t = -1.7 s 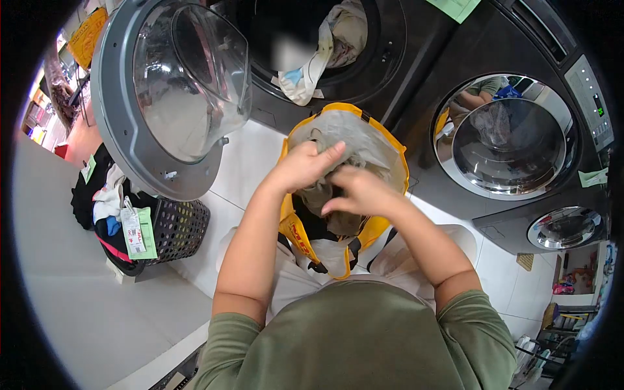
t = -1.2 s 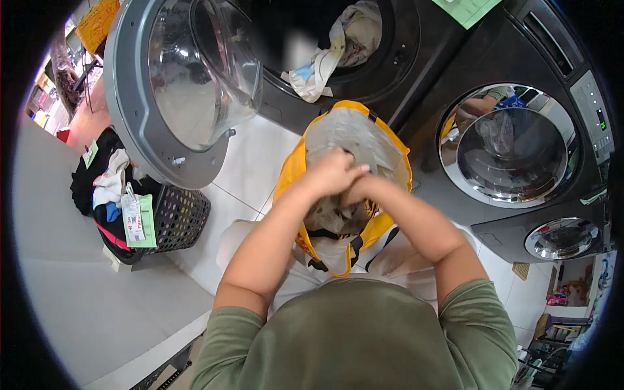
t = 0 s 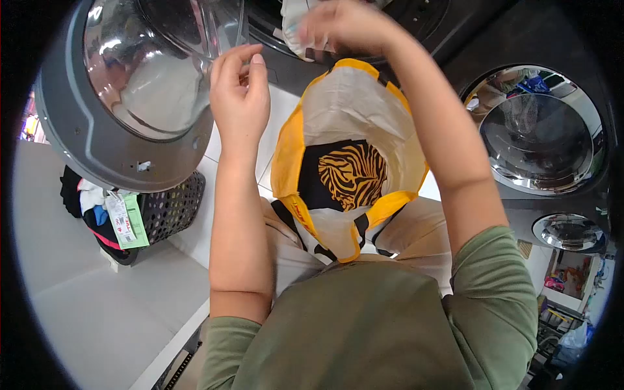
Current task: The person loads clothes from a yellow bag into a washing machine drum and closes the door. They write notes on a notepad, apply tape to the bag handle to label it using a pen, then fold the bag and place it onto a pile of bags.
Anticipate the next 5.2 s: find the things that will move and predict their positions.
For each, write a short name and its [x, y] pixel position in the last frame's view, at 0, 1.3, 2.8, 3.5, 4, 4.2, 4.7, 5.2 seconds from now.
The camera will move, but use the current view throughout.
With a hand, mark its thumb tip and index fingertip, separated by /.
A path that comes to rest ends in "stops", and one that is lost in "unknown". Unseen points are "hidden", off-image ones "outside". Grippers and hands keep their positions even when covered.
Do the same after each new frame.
orange tiger-striped garment: [351, 175] outside hidden hidden hidden hidden hidden outside
dark navy garment: [310, 180] [310, 180] [390, 121] outside outside outside outside outside
folded black trousers: hidden hidden [351, 183] [351, 183] [337, 175] [338, 176] [365, 126] [406, 138]
left hand: [260, 58]/[258, 50] [273, 70]/[269, 66] [359, 131]/[341, 71] [274, 75]/[272, 63] [265, 84]/[268, 78] [281, 83]/[283, 77] [323, 81]/[319, 71] [335, 95]/[347, 94]
right hand: [314, 46]/[315, 48] [335, 3]/[326, 6] [364, 103]/[366, 105] outside [351, 183]/[368, 169] [359, 174]/[372, 175] [428, 113]/[414, 99] [479, 94]/[462, 85]

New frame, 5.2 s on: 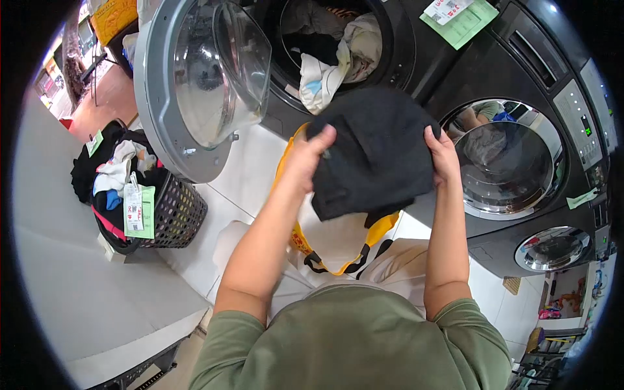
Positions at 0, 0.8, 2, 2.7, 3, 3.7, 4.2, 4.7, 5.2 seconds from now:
yellow tote bag: [339, 234] [339, 234] [339, 234] [331, 183] [373, 202] [430, 223] [434, 226] [436, 231] [432, 232]
round washing machine door: [200, 80] [200, 80] [200, 80] [203, 62] [282, 48] [334, 33] [356, 48] stops
folded black trousers: [372, 151] [335, 157] [320, 28] [320, 28] [320, 28] hidden hidden hidden hidden
white cloth with blue patch: [320, 80] [320, 80] [323, 55] [334, 61] [334, 61] hidden hidden hidden hidden
green and white paper slips with green clip: [458, 18] [458, 18] [458, 18] [458, 18] [458, 18] [458, 18] [448, 9] outside outside
left hand: [330, 127]/[337, 131] [324, 143]/[319, 128] [297, 112]/[300, 102] [138, 116]/[151, 112] [290, 75]/[265, 70] [402, 65]/[373, 38] outside outside outside
right hand: [430, 127]/[419, 124] [392, 156]/[351, 144] [316, 58]/[319, 53] [399, 198]/[395, 184] [458, 237]/[455, 229] [456, 247]/[462, 236] [454, 263]/[458, 247] stops

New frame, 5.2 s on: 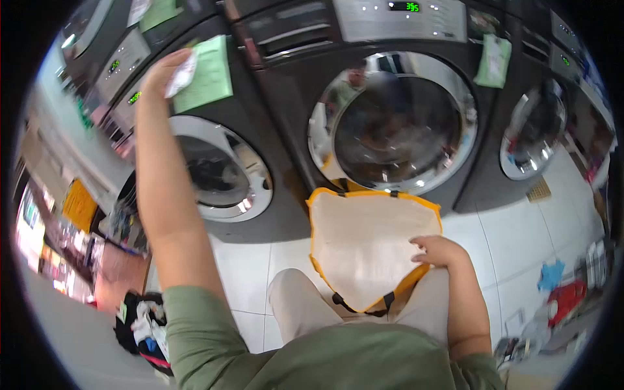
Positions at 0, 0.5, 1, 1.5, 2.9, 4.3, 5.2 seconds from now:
yellow tote bag: [372, 249] [375, 248] [373, 247] [373, 248] [365, 244] stops
green and white paper slips with green clip: [200, 73] [191, 83] [193, 78] [179, 75] [189, 62] [440, 291] [435, 290]
pen with black cap: hidden hidden hidden hidden hidden [516, 296] [476, 300]
left hand: [186, 52]/[193, 52] [184, 70]/[190, 57] [188, 56]/[196, 49] [181, 54]/[191, 57] [172, 43]/[177, 47] [432, 294]/[442, 277] [428, 292]/[435, 277]
right hand: [415, 261]/[413, 241] [418, 263]/[417, 244] [415, 261]/[414, 242] [415, 261]/[414, 243] [407, 255]/[405, 238] [502, 288]/[503, 286] [445, 282]/[453, 298]

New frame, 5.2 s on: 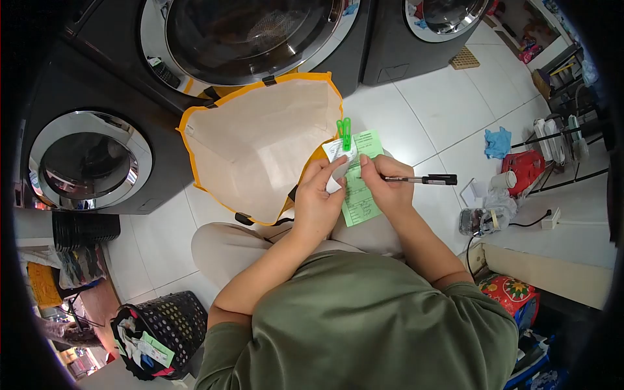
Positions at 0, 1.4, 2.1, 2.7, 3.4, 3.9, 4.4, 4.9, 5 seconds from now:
green and white paper slips with green clip: [355, 175] [186, 133] hidden hidden hidden hidden [56, 72] stops
pen with black cap: [414, 179] hidden hidden hidden hidden hidden hidden [465, 214] [469, 210]
left hand: [342, 181]/[344, 159] [194, 182]/[128, 168] [170, 171]/[147, 160] [173, 170]/[155, 158] [178, 167]/[167, 156] [186, 161]/[176, 151] unknown
right hand: [360, 162]/[379, 182] [107, 124]/[108, 107] unknown

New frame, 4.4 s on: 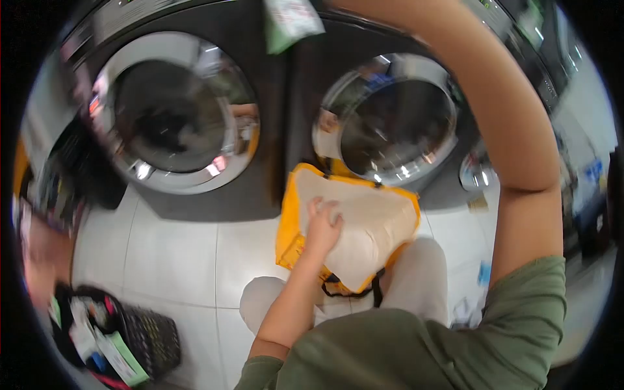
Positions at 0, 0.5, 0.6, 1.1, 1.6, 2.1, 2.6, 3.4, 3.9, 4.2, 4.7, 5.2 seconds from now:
pen with black cap: hidden [460, 321] [463, 319] [479, 301] [468, 309] [487, 259] [471, 259] [471, 264] [469, 266] [470, 265] stops
small spiral notepad: hidden [464, 310] [464, 310] [464, 310] [458, 307] [476, 268] [451, 266] stops

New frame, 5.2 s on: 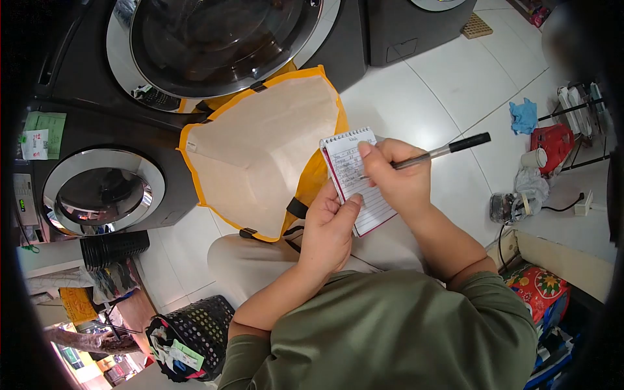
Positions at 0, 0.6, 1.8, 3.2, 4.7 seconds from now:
yellow tote bag: [263, 151] [263, 151] [263, 151] [271, 157] [292, 160]
pen with black cap: [429, 155] [433, 157] [495, 196] hidden [484, 207]
small spiral notepad: [358, 181] [360, 181] [470, 206] [479, 219] [478, 209]
left hand: [360, 197]/[359, 167] [361, 197]/[363, 167] [341, 212]/[362, 187] [243, 209]/[251, 202] [253, 267]/[250, 241]
right hand: [360, 151]/[383, 178] [367, 150]/[389, 175] [479, 206]/[479, 206] [458, 212]/[457, 211] [466, 221]/[488, 214]

